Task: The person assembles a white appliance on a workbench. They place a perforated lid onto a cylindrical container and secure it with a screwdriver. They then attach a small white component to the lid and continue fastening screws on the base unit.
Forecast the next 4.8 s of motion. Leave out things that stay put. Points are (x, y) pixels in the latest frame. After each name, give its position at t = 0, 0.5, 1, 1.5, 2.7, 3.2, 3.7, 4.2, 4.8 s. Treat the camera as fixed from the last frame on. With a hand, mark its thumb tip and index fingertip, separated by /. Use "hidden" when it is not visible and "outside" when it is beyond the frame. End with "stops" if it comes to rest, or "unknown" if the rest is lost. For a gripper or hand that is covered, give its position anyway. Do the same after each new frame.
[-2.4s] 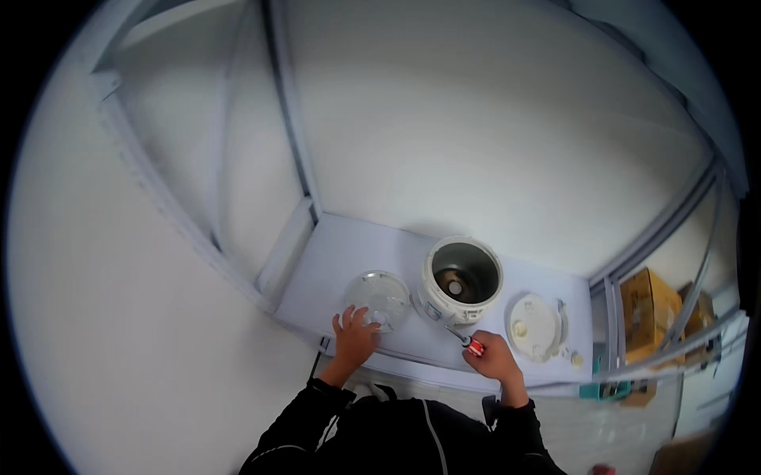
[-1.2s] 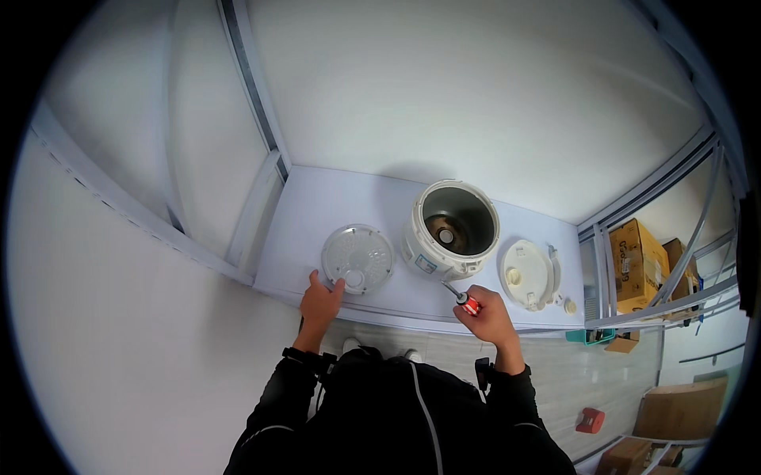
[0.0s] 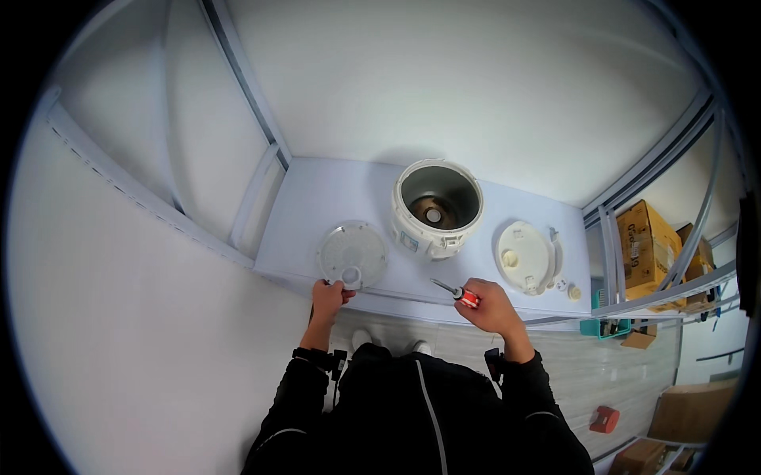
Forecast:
round metal inner lid: (353, 254) (335, 233) (405, 228) (435, 227) (435, 231) (430, 214) (432, 205) stops
red-handled screwdriver: (461, 294) (452, 292) (464, 242) (492, 231) (482, 202) (486, 185) (493, 190) (487, 188) (479, 197)
left hand: (340, 282)/(337, 282) (334, 268)/(331, 264) (408, 258)/(400, 249) (452, 263)/(449, 252) (390, 230)/(375, 211) (406, 233)/(382, 207) (405, 219)/(381, 199) (413, 227)/(386, 200) (411, 225)/(390, 197)
right hand: (459, 305)/(465, 299) (450, 306)/(456, 297) (444, 260)/(449, 262) (469, 250)/(476, 252) (475, 227)/(477, 224) (471, 203)/(475, 201) stops

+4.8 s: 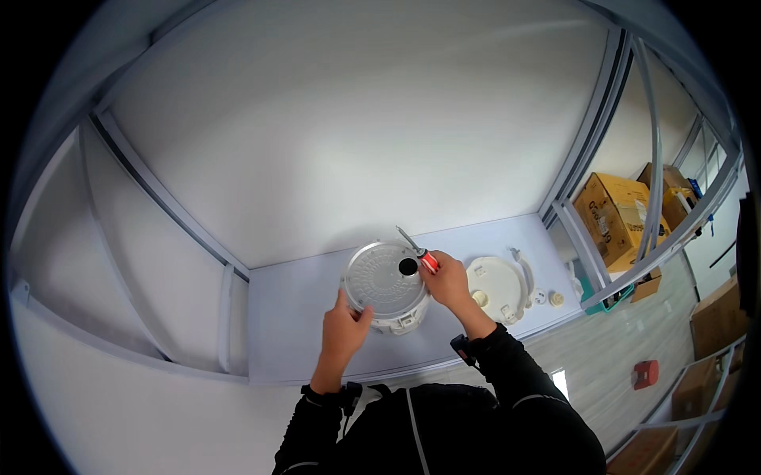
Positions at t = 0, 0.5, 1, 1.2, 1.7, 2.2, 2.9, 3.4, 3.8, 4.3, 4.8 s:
round metal inner lid: (384, 279) (384, 279) (386, 280) (385, 279) (398, 280) (400, 276) (402, 280) stops
red-handled screwdriver: (424, 256) (423, 258) (424, 258) (424, 258) (437, 247) (419, 305) (424, 289) (418, 291) (416, 289) (429, 302) (445, 338)
left hand: (369, 309)/(343, 288) (369, 313)/(342, 291) (370, 309)/(345, 284) (369, 312)/(345, 285) (390, 323)/(367, 300) (398, 323)/(373, 304) (397, 320)/(386, 313) (398, 311)/(391, 314) (388, 315)/(384, 315) (384, 326)/(383, 324) (383, 323)/(385, 318)
right hand: (420, 267)/(424, 260) (420, 267)/(422, 257) (421, 267)/(422, 257) (420, 267)/(422, 256) (429, 255)/(438, 248) (428, 308)/(428, 297) (433, 297)/(424, 277) (431, 299)/(424, 278) (429, 296)/(422, 277) (433, 309)/(432, 301) (443, 351)/(447, 324)

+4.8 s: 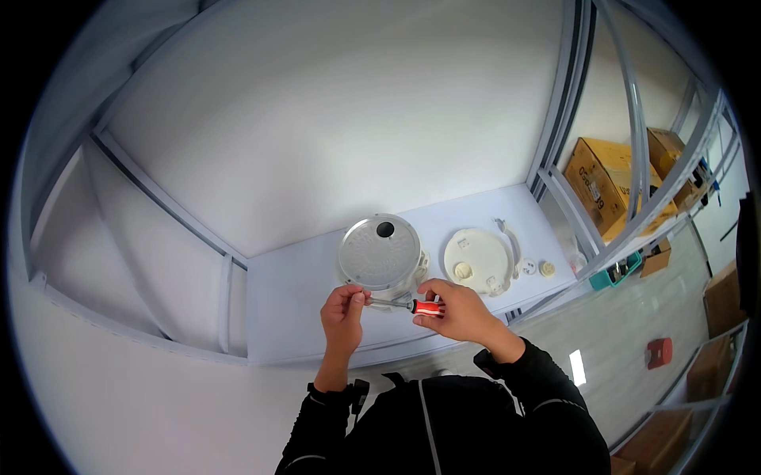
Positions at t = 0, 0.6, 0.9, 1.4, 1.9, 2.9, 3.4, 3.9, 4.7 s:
red-handled screwdriver: (417, 306) (389, 325) (388, 328) (376, 324) (400, 331) (416, 265) (420, 259) (412, 262) (403, 262)
left hand: (357, 294)/(360, 289) (340, 307)/(344, 304) (341, 307)/(345, 305) (330, 300)/(334, 300) (356, 314)/(359, 311) (387, 292)/(383, 273) (398, 299)/(389, 269) (393, 294)/(390, 279) (397, 294)/(390, 281)
right hand: (416, 320)/(420, 292) (385, 344)/(387, 318) (385, 345)/(389, 322) (391, 343)/(397, 316) (459, 313)/(467, 302) (418, 254)/(441, 229) (415, 261)/(438, 226) (401, 271)/(419, 230) (386, 273)/(406, 231)

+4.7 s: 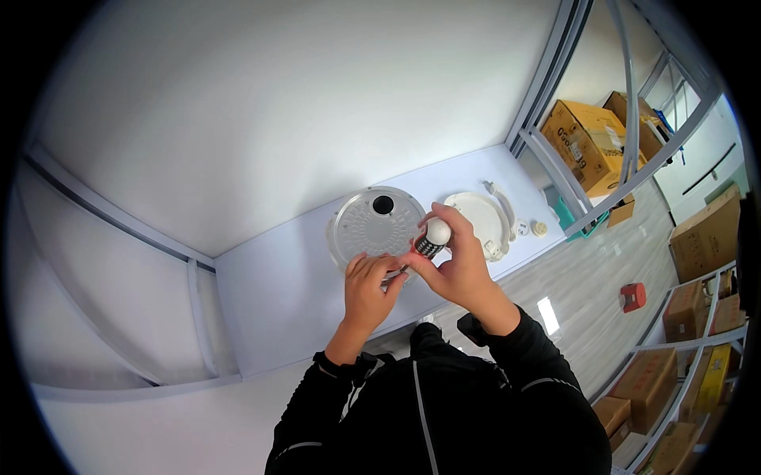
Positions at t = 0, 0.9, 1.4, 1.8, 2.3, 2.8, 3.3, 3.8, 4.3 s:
red-handled screwdriver: (426, 245) (408, 241) (410, 245) (408, 245) (403, 248) (399, 251) (402, 251) (410, 245) (431, 238)
right hand: (404, 258)/(428, 208) (404, 251)/(401, 210) (397, 251)/(405, 209) (404, 246)/(393, 212) (394, 256)/(390, 209) (388, 263)/(383, 213) (391, 268)/(383, 215) (388, 258)/(403, 207) (421, 233)/(446, 182)

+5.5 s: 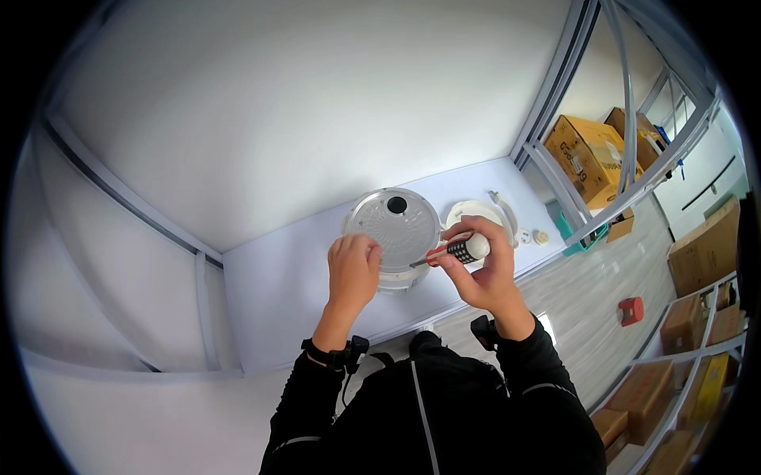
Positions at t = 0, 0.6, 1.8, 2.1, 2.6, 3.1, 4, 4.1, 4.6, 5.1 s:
red-handled screwdriver: (447, 253) (428, 251) (433, 254) (431, 254) (434, 250) (448, 240) (446, 254) (441, 257) (434, 259) (419, 253)
left hand: (375, 250)/(373, 245) (377, 266)/(379, 260) (382, 276)/(384, 265) (382, 280)/(383, 268) (388, 283)/(386, 267) (377, 275)/(369, 258) (416, 284)/(407, 277) stops
right hand: (436, 258)/(460, 219) (426, 255)/(452, 218) (436, 254)/(463, 214) (433, 256)/(457, 206) (441, 242)/(460, 207) (457, 232)/(477, 200) (446, 250)/(470, 211) (442, 253)/(464, 213) (428, 259)/(445, 216) (411, 259)/(424, 200)

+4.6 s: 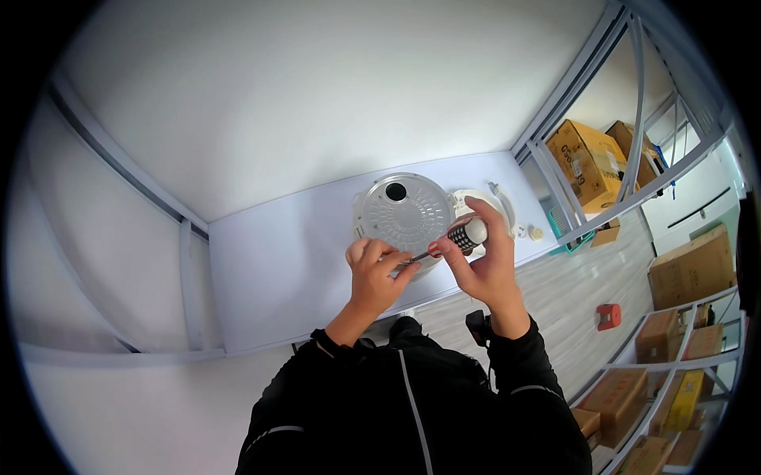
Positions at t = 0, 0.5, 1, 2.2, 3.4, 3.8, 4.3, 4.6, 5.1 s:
red-handled screwdriver: (447, 243) (433, 236) (437, 233) (440, 236) (430, 242) (436, 236) (477, 244) (500, 239) (504, 227)
right hand: (440, 243)/(463, 201) (425, 242)/(444, 183) (429, 239)/(439, 185) (436, 246)/(435, 194) (415, 256)/(426, 194) (416, 244)/(431, 200) (482, 238)/(504, 204) (502, 226)/(518, 192) (493, 222)/(494, 192)

